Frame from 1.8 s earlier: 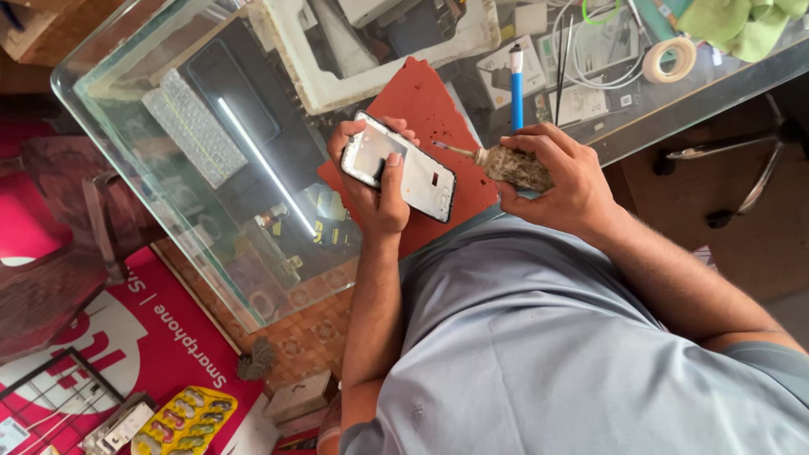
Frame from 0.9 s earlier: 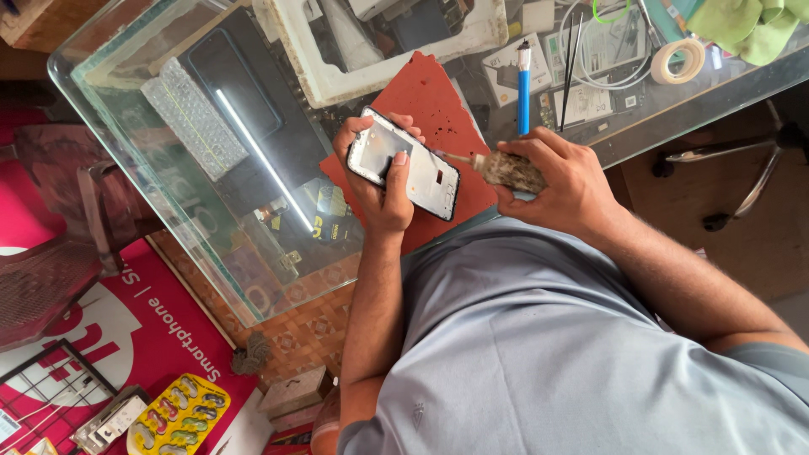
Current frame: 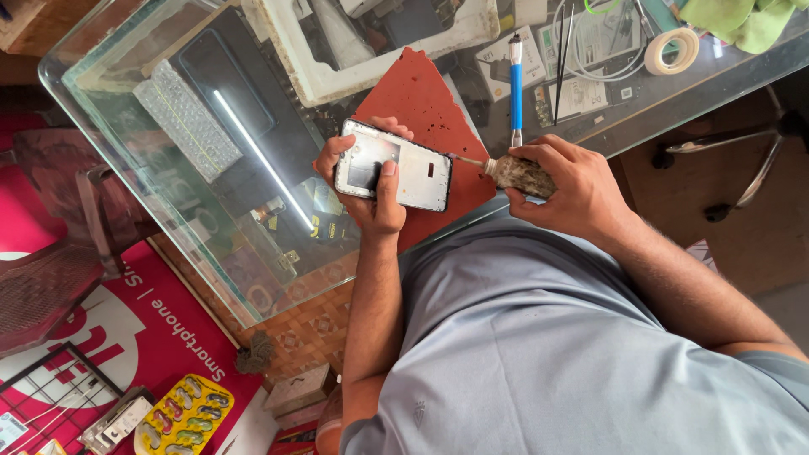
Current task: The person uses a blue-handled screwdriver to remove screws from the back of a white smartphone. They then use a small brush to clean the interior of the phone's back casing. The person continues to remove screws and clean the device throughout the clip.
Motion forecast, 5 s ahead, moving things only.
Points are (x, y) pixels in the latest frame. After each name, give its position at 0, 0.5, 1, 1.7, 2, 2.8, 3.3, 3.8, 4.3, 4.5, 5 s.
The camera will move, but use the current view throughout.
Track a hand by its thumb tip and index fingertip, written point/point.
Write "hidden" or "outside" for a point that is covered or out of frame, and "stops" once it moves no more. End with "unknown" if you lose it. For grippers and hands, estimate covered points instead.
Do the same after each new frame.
white smartphone frame: (393, 166) (379, 170) (370, 164) (369, 164) (371, 160) (364, 160) (369, 174) (374, 174) (364, 154) (358, 151) (357, 146)
grimy bottle with needle nozzle: (522, 176) (525, 186) (521, 197) (528, 181) (528, 165) (537, 167) hidden hidden hidden hidden hidden
blue-handled brush tool: (516, 90) (516, 90) (516, 90) (516, 90) (516, 90) (516, 90) (516, 90) (509, 69) (416, 122) (422, 125) (391, 127)
black tweezers: (561, 64) (561, 64) (561, 64) (561, 64) (561, 64) (561, 64) (561, 64) (555, 24) (573, 42) stops
left hand: (391, 160)/(349, 136) (372, 164)/(321, 146) (362, 158)/(307, 142) (360, 156)/(306, 133) (359, 154)/(306, 123) (351, 155)/(298, 131) (376, 170)/(290, 151) (385, 167)/(318, 155) (365, 145)/(309, 116) (358, 146)/(307, 113) (359, 144)/(317, 107)
right hand: (512, 192)/(514, 151) (516, 205)/(516, 161) (514, 216)/(511, 174) (518, 198)/(517, 154) (516, 181)/(520, 138) (535, 181)/(530, 138) unknown

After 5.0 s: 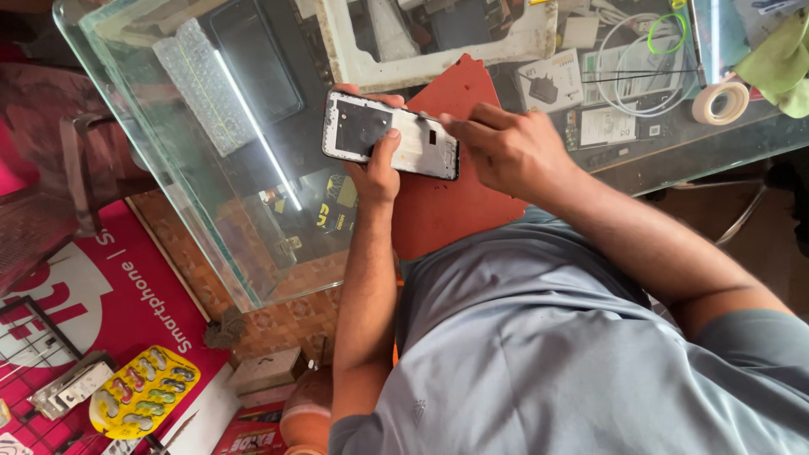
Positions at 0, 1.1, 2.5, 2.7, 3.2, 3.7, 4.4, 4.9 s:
white smartphone frame: (391, 135) (386, 134) (386, 131) (395, 139) (414, 175) stops
blue-handled brush tool: (453, 123) (461, 125) (443, 122) (486, 136) (503, 165) (491, 154) (496, 188) (485, 152)
left hand: (392, 133)/(357, 89) (392, 132)/(358, 86) (389, 129)/(358, 82) (399, 133)/(360, 91) (424, 166)/(379, 148) stops
right hand: (475, 140)/(449, 122) (468, 146)/(435, 114) (469, 143)/(433, 114) (498, 153)/(467, 127) (499, 178)/(479, 141) (498, 187)/(481, 149) (500, 205)/(478, 158) (496, 186)/(475, 143)

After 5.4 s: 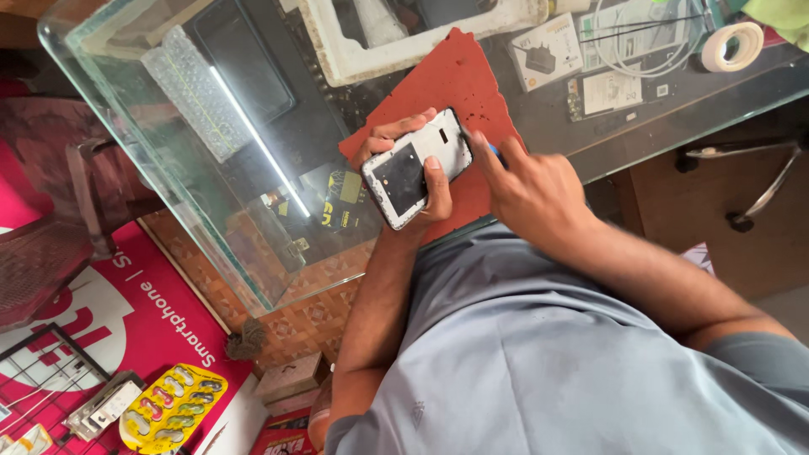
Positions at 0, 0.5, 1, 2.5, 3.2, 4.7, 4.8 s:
white smartphone frame: (417, 168) (421, 166) (422, 177) (395, 141) (385, 132) (403, 178) (405, 179)
blue-handled brush tool: (494, 149) (503, 171) (497, 162) (480, 141) (486, 138) (475, 150) (476, 149)
left hand: (434, 156)/(392, 141) (434, 152)/(394, 137) (434, 161)/(393, 149) (410, 135)/(375, 92) (395, 134)/(363, 82) (417, 161)/(379, 150) (420, 162)/(382, 152)
right hand: (503, 181)/(479, 136) (511, 193)/(484, 146) (511, 197)/(487, 155) (489, 169)/(463, 135) (505, 159)/(466, 133) (479, 166)/(463, 138) (480, 162)/(463, 134)

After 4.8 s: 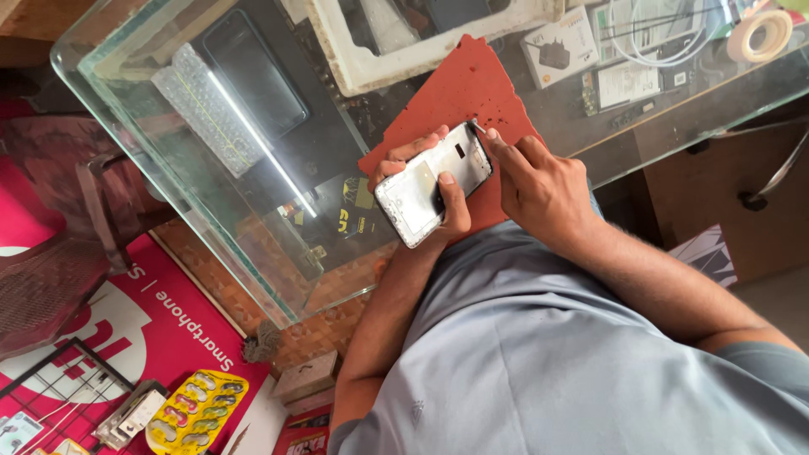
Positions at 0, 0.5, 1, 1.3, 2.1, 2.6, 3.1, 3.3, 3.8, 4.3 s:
white smartphone frame: (434, 183) (434, 177) (435, 178) (424, 166) (411, 142) (437, 191) (437, 192) (433, 189) (423, 178) (402, 149)
blue-handled brush tool: (503, 148) (513, 149) (503, 140) (504, 138) (516, 130) (516, 155) (504, 150) (507, 163) (504, 154) (459, 131)
left hand: (447, 165)/(409, 157) (448, 163)/(406, 147) (446, 160)/(406, 146) (436, 152)/(394, 120) (421, 140)/(386, 94) (448, 177)/(405, 165) (447, 180)/(406, 170) (444, 175)/(403, 167) (434, 164)/(392, 142) (411, 146)/(373, 106)
right hand: (507, 161)/(489, 133) (515, 166)/(492, 132) (510, 167)/(487, 129) (510, 159)/(485, 127) (527, 149)/(498, 124) (517, 172)/(491, 140) (508, 166)/(484, 138) (512, 178)/(485, 147) (514, 176)/(488, 144) (485, 152)/(449, 131)

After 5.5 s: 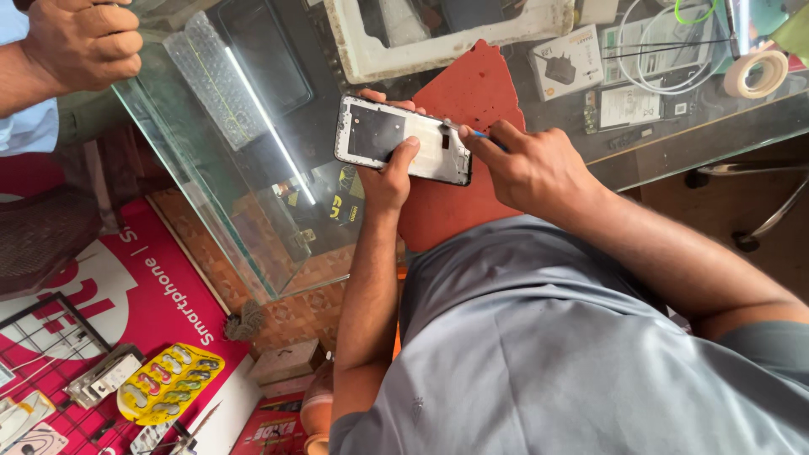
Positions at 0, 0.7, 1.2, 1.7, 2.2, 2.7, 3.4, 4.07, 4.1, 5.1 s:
white smartphone frame: (404, 140) (404, 143) (397, 142) (411, 169) (417, 177) (413, 179) (417, 183) (412, 177) stops
blue-handled brush tool: (480, 135) (487, 140) (449, 127) (498, 149) (490, 153) (486, 163) (492, 188) (485, 153) (483, 151) (488, 166)
left hand: (413, 140)/(380, 95) (413, 140)/(380, 95) (410, 140)/(377, 97) (424, 162)/(385, 135) (431, 167)/(398, 153) (428, 169)/(397, 152) (435, 175)/(405, 166) (429, 168)/(398, 149) (427, 165)/(396, 144) (428, 166)/(398, 129)
right hand: (489, 157)/(457, 127) (490, 163)/(459, 132) (475, 157)/(444, 125) (506, 170)/(481, 137) (496, 189)/(480, 149) (494, 202)/(477, 159) (498, 227)/(483, 186) (486, 178)/(471, 142) (485, 178)/(470, 141) (496, 190)/(473, 155)

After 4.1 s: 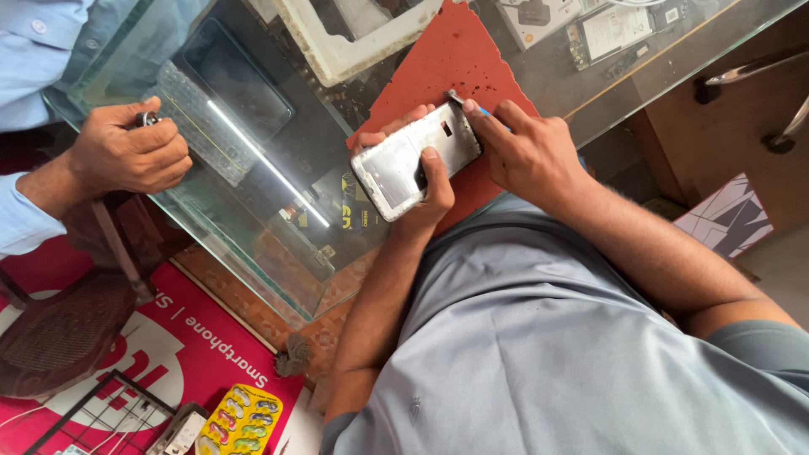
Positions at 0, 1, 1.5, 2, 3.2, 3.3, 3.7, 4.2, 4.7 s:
white smartphone frame: (416, 161) (419, 161) (418, 162) (399, 155) (403, 128) stops
blue-handled brush tool: (487, 115) (495, 129) (492, 132) (479, 116) (480, 120) (469, 117) (460, 110) (469, 119) (481, 129)
left hand: (433, 144)/(395, 132) (434, 147)/(394, 117) (431, 147)/(394, 126) (413, 143)/(367, 122) (407, 116)/(347, 79) (410, 111)/(358, 71) stops
right hand: (496, 142)/(471, 108) (511, 152)/(478, 122) (505, 158)/(472, 123) (501, 138)/(462, 111) (494, 133)/(460, 116) (486, 134)/(451, 115) (482, 132)/(447, 115) (496, 141)/(452, 118) (497, 148)/(455, 121)

